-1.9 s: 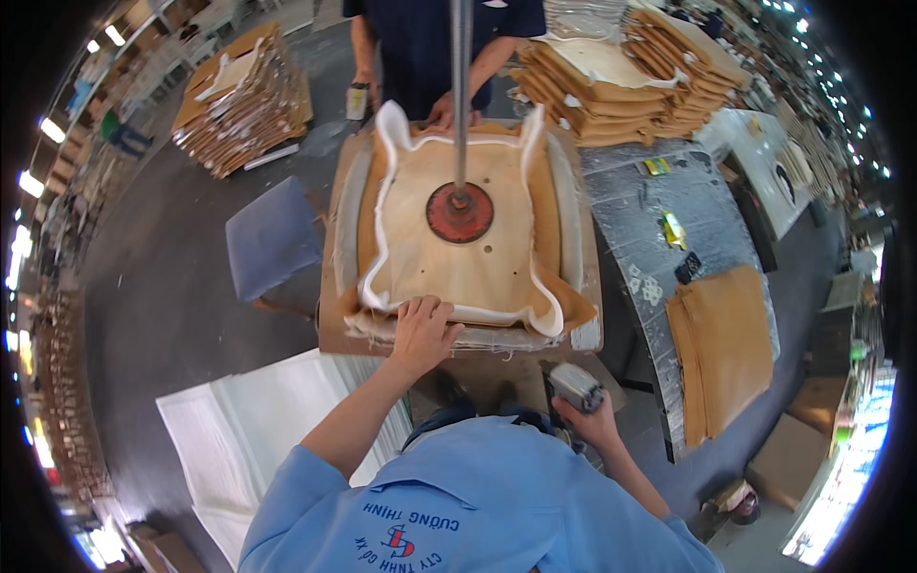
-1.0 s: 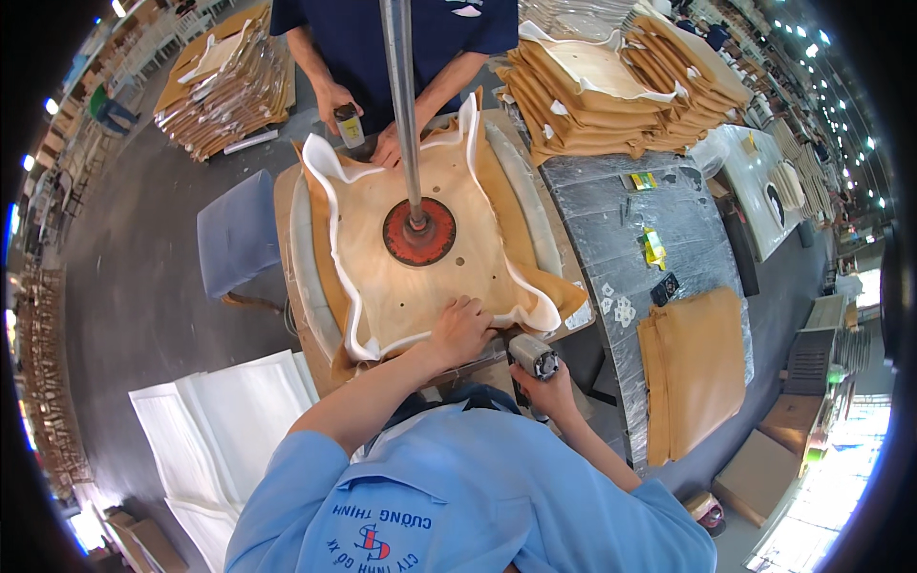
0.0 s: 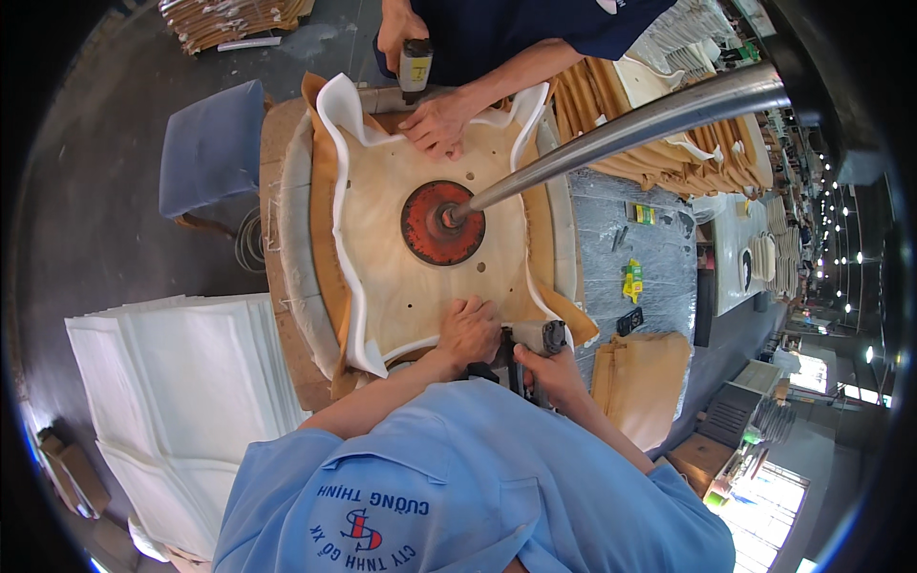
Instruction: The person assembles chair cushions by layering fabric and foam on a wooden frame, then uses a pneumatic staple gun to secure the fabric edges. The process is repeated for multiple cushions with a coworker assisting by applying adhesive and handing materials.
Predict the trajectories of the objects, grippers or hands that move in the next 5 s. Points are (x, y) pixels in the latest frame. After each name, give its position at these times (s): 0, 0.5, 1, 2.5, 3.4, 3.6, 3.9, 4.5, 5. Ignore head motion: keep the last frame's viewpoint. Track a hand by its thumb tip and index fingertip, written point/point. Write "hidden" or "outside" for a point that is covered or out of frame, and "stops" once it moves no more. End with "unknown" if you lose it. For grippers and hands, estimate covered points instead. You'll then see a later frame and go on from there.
grey pneumatic staple gun: (536, 341) (535, 340) (540, 339) (473, 359) (530, 373) (532, 358) (534, 342) (532, 349) (530, 338)
left hand: (498, 334)/(492, 334) (499, 337)/(493, 336) (442, 355)/(436, 345) (438, 348)/(431, 349) (492, 345)/(489, 330) (495, 341)/(490, 328) (491, 304)/(486, 299) (498, 340)/(491, 331) (492, 337)/(488, 331)
right hand: (516, 346)/(517, 348) (513, 346)/(518, 351) (509, 339)/(517, 345) (447, 367)/(454, 372) (508, 372)/(510, 374) (509, 359)/(514, 364) (509, 351)/(516, 358) (511, 355)/(515, 362) (508, 342)/(516, 347)

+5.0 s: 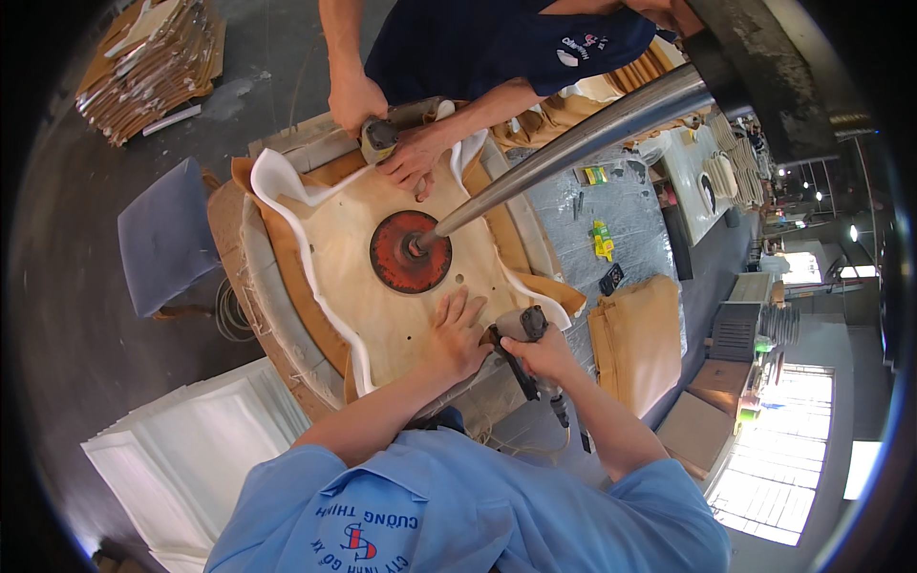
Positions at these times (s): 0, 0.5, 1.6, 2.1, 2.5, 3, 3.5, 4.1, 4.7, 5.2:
grey pneumatic staple gun: (521, 329) (517, 328) (509, 338) (514, 335) (511, 332) (505, 334) (499, 339) (498, 339) (496, 343) (493, 348)
left hand: (486, 339)/(480, 334) (480, 340)/(473, 335) (478, 341)/(470, 337) (478, 333)/(470, 333) (478, 338)/(472, 332) (474, 336)/(465, 334) (467, 341)/(462, 338) (460, 344)/(459, 336) (457, 346)/(449, 311) (446, 341)/(449, 310)
right hand: (502, 340)/(511, 342) (498, 341)/(507, 342) (490, 354)/(501, 348) (495, 352)/(504, 350) (492, 348)/(505, 338) (487, 348)/(496, 347) (481, 355)/(491, 352) (477, 357)/(490, 357) (475, 358)/(487, 359) (473, 365)/(484, 366)

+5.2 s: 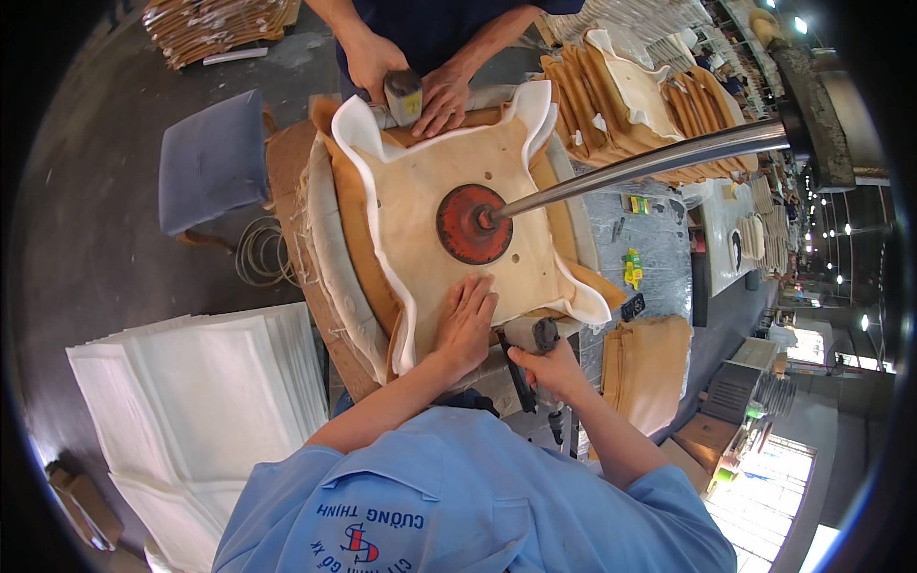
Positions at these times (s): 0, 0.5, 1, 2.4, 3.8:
grey pneumatic staple gun: (530, 338) (546, 358) (585, 394) (612, 319) (612, 319)
left hand: (484, 323)/(495, 294) (479, 339)/(489, 309) (509, 371)/(522, 335) (492, 369)/(505, 334) (503, 359)/(519, 320)
right hand: (509, 350)/(517, 354) (516, 363)/(522, 365) (562, 385)/(566, 384) (600, 331)/(594, 337) (561, 411)/(559, 408)

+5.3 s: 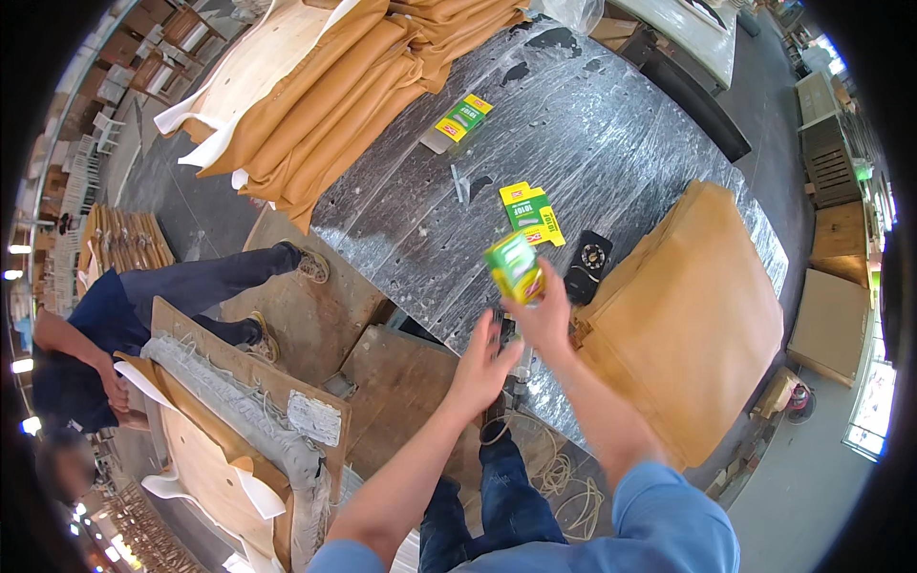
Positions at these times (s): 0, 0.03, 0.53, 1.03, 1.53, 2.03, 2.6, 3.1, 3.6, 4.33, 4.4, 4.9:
green and yellow staple box: (516, 269) (506, 279) (474, 331) (467, 363) (461, 367) (483, 309) (504, 266) (503, 268) (508, 265) (504, 267) (504, 267) (517, 268)
bunch of staple strips: hidden hidden hidden hidden hidden hidden hidden (528, 259) (573, 252) (452, 233) stops
left hand: (513, 347)/(489, 316) (518, 339)/(494, 309) (495, 361)/(462, 313) (468, 395)/(455, 334) (463, 396)/(452, 336) (480, 338)/(478, 286) (492, 288)/(493, 245) (491, 286)/(493, 245) (493, 284)/(495, 244) (428, 272)/(389, 254) (428, 262)/(398, 239) (496, 284)/(489, 269)
right hand: (509, 294)/(542, 254) (508, 305)/(540, 265) (516, 329)/(511, 308) (504, 354)/(489, 327) (526, 339)/(513, 329) (506, 288)/(493, 287) (533, 264)/(526, 244) (539, 272)/(532, 242) (587, 266)/(584, 240) (594, 311)/(600, 300) (588, 338)/(594, 329) (544, 277)/(525, 242)

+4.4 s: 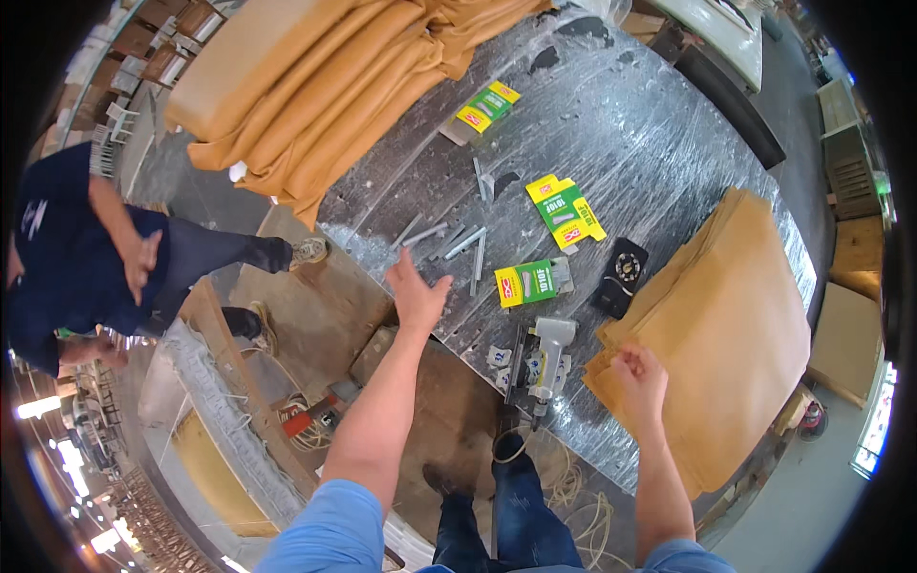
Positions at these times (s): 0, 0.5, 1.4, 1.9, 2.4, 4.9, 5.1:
green and yellow staple box: (526, 284) (539, 284) (563, 237) stops
tan leather sheet: (714, 334) (714, 334) (714, 334) (734, 347) (739, 348) outside outside
left hand: (442, 275)/(409, 250) (515, 302)/(508, 285) (353, 532)/(325, 511) (352, 524)/(328, 503) (324, 527)/(282, 506) outside outside
right hand: (613, 362)/(620, 351) (568, 293)/(548, 255) (655, 367)/(665, 333) (644, 341)/(645, 319) (754, 375)/(751, 371) unknown

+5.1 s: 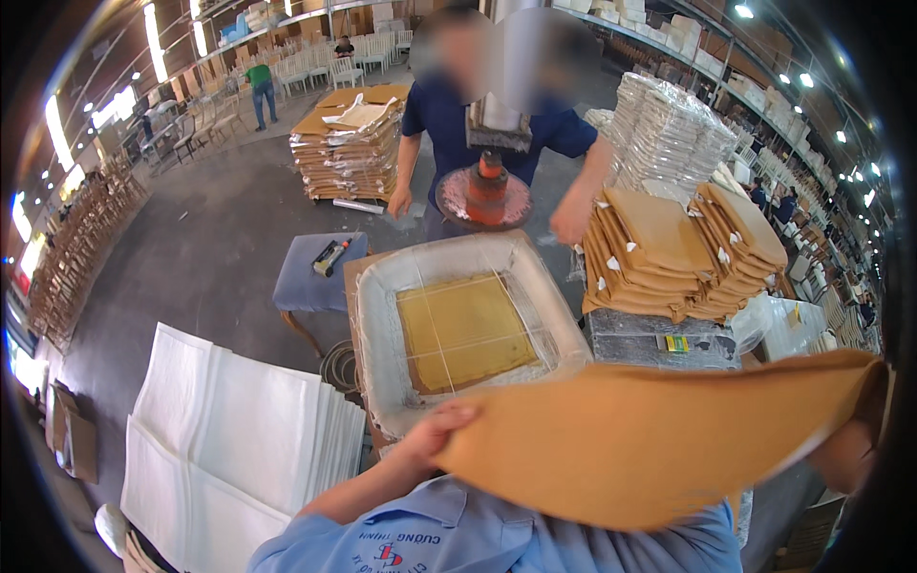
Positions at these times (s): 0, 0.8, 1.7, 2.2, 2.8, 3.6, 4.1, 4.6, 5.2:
tan leather sheet: (652, 437) (458, 258) (475, 185) (461, 319) (464, 339) (460, 341) (464, 341) (462, 344) (441, 334)
left hand: (471, 415)/(496, 410) (332, 164)/(338, 174) (328, 163)/(333, 176) (340, 363)/(349, 368) (343, 397)/(351, 401) (341, 394)/(348, 395) (342, 396)/(349, 397) (432, 418)/(429, 398) (485, 427)/(495, 403)

